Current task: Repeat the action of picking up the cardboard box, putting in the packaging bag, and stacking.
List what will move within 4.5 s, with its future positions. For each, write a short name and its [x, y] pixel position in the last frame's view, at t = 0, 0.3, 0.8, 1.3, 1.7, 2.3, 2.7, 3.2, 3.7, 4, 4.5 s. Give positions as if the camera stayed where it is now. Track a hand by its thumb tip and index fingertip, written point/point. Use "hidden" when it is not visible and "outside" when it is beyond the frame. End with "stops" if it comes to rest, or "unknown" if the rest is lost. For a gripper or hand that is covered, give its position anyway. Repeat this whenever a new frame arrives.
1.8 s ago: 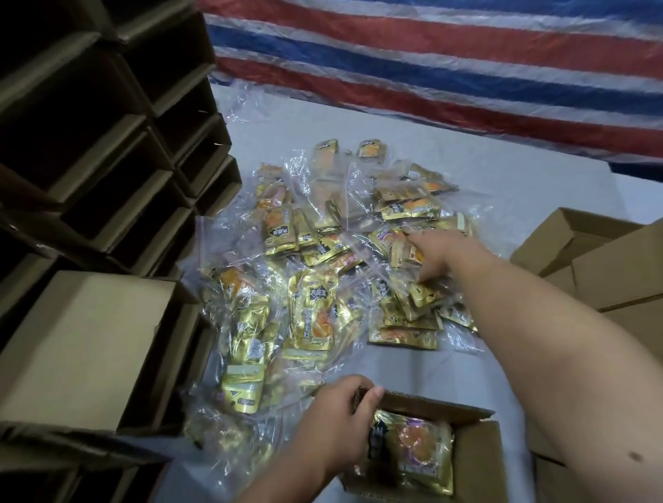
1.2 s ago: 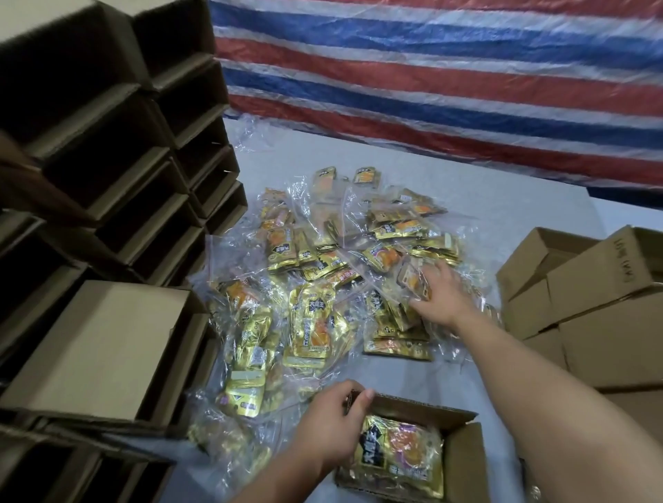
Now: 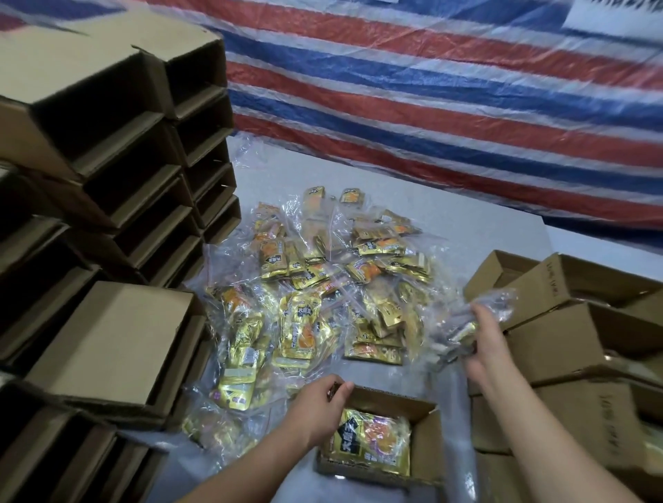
small open cardboard box: [379, 436] [379, 444] [377, 495] outside outside outside outside outside outside outside outside
clear bag of gold snack packets: [466, 330] [490, 352] [479, 442] outside outside outside outside outside outside outside outside
left hand: [350, 380]/[349, 396] [351, 389]/[351, 401] [353, 430]/[353, 438] [348, 447]/[347, 460] [346, 445]/[350, 462] [355, 457]/[358, 469] [353, 457]/[355, 470] [353, 460]/[355, 472] [350, 455]/[339, 452] [365, 438]/[358, 460] [591, 497]/[572, 464]
right hand: [464, 303]/[453, 307] [513, 323]/[482, 317] [460, 413]/[459, 388] outside/[354, 464] outside/[339, 464] outside outside outside [443, 492]/[452, 476] [469, 496]/[464, 487] outside

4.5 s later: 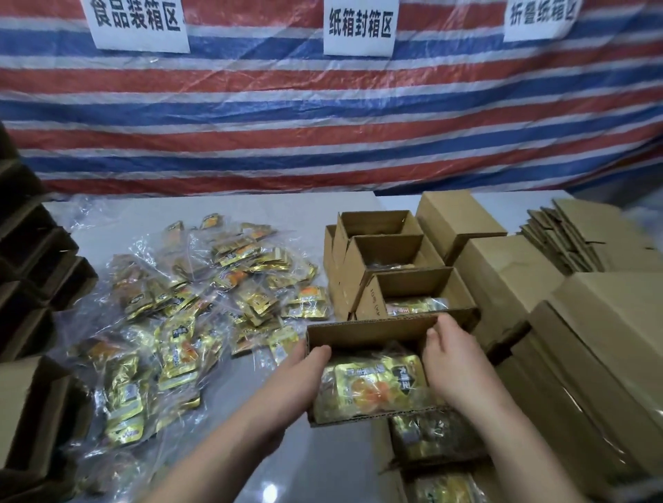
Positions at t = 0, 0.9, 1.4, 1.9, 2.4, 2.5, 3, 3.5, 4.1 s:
small open cardboard box: [373, 371] [427, 356] [427, 355] [423, 354] stops
clear bag of gold snack packets: [373, 384] [433, 361] [434, 356] [428, 354] [419, 355] stops
left hand: [321, 338]/[326, 330] [389, 334]/[394, 335] [397, 330]/[388, 330] [401, 315]/[379, 318] [337, 306]/[336, 313] [309, 300]/[314, 309] [156, 313]/[170, 323] [39, 262]/[56, 257] outside
right hand: [426, 326]/[426, 342] [478, 323]/[473, 308] [470, 312]/[477, 295] [457, 313]/[470, 295] [414, 279]/[416, 266] [383, 274]/[380, 265] [205, 295]/[197, 281] [69, 277]/[70, 269] outside

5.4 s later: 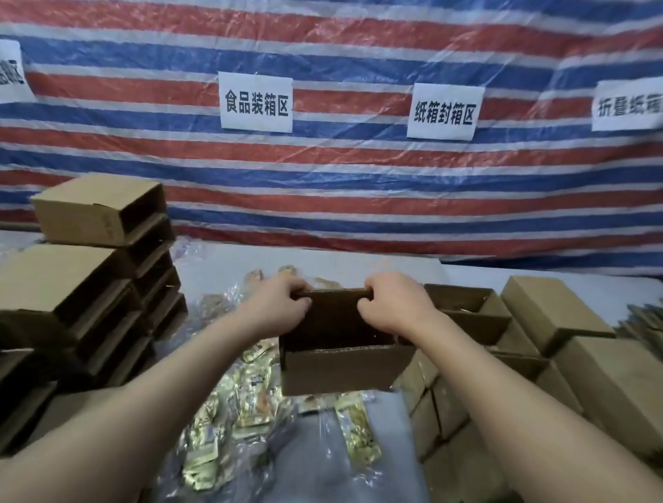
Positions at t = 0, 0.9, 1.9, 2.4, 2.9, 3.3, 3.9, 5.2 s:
small open cardboard box: [344, 340] outside outside outside outside outside outside outside
clear bag of gold snack packets: [357, 430] [357, 430] [356, 431] [351, 436] [366, 401] [347, 459] outside outside
left hand: [309, 296]/[316, 299] [290, 494]/[291, 487] [287, 479]/[287, 481] [287, 483]/[286, 484] [289, 483]/[287, 488] [288, 475]/[293, 470] [286, 472]/[288, 485] [289, 483]/[287, 502]
right hand: [363, 299]/[371, 305] [340, 498]/[341, 496] [338, 419]/[381, 402] [333, 442]/[359, 422] [358, 392]/[347, 393] [327, 456]/[329, 440] outside outside

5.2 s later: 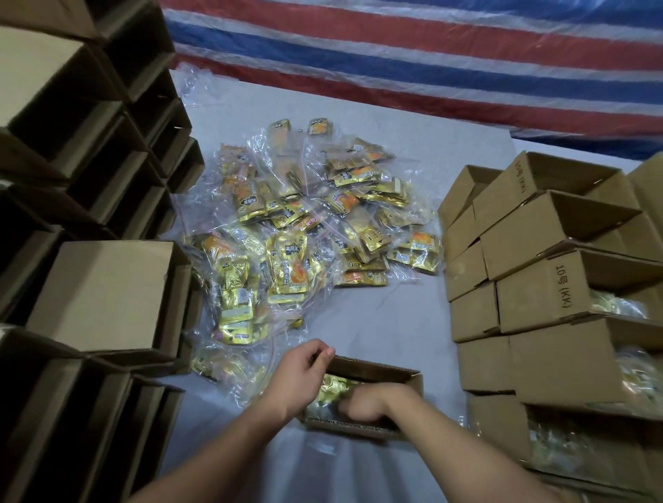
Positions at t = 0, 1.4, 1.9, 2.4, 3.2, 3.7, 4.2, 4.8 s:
clear bag of gold snack packets: [288, 264] [288, 264] [294, 254] [305, 263] [390, 276] [366, 352] [336, 388] [337, 393]
left hand: [331, 348]/[329, 364] [328, 346]/[333, 356] [314, 245]/[272, 232] [312, 276]/[283, 246] [404, 229]/[399, 236] [318, 350]/[322, 351] [311, 351]/[322, 359] [315, 353]/[324, 363]
right hand: [338, 402]/[344, 407] [367, 348]/[371, 359] [367, 334]/[371, 328] [365, 333]/[371, 331] [363, 292]/[367, 253] [363, 373]/[345, 331] [343, 406]/[331, 378] [343, 404]/[354, 400]

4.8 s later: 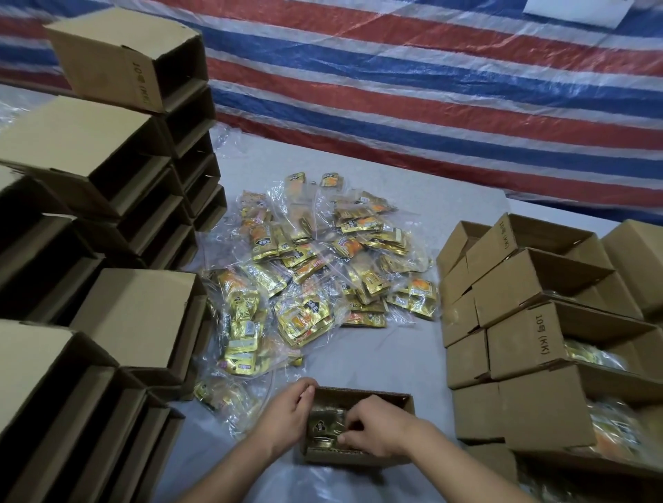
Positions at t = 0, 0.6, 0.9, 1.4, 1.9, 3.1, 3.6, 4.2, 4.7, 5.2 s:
small open cardboard box: [357, 426] [358, 437] [359, 434] [360, 443] [491, 470] outside outside outside hidden hidden
clear bag of gold snack packets: [331, 427] [334, 433] [344, 429] [364, 442] [498, 488] outside hidden hidden hidden hidden
left hand: [313, 386]/[321, 396] [319, 386]/[327, 397] [322, 383]/[329, 394] [323, 398]/[324, 394] [427, 399]/[443, 383] [618, 488]/[629, 479] [571, 440]/[519, 409] [341, 358]/[347, 364] [291, 176]/[282, 168] [178, 57]/[141, 21]
right hand: [336, 439]/[347, 437] [336, 433]/[342, 454] [369, 415]/[374, 426] [412, 432]/[413, 412] [589, 458]/[589, 466] outside [661, 444]/outside [392, 363]/[389, 352] [318, 250]/[317, 237] [220, 81]/[234, 65]

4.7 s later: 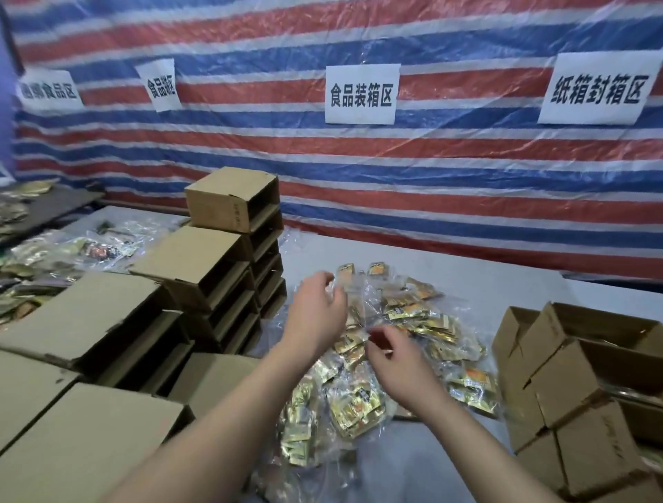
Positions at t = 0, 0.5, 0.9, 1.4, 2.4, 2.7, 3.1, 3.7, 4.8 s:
small open cardboard box: [233, 198] [231, 197] [228, 201] [346, 180] outside outside outside outside outside
left hand: [340, 282]/[333, 274] [263, 198]/[241, 179] [228, 203]/[228, 188] [311, 125]/[312, 144] [380, 444]/[385, 455] [371, 469]/[376, 479] [369, 470]/[372, 480] [363, 457]/[366, 452] [391, 393]/[385, 386]
right hand: [363, 340]/[362, 328] [290, 214]/[300, 201] [311, 203]/[318, 191] [384, 141]/[402, 99] [456, 475]/[458, 485] [443, 497]/[442, 499] [446, 502]/outside [439, 435]/[446, 428] [412, 373]/[423, 352]

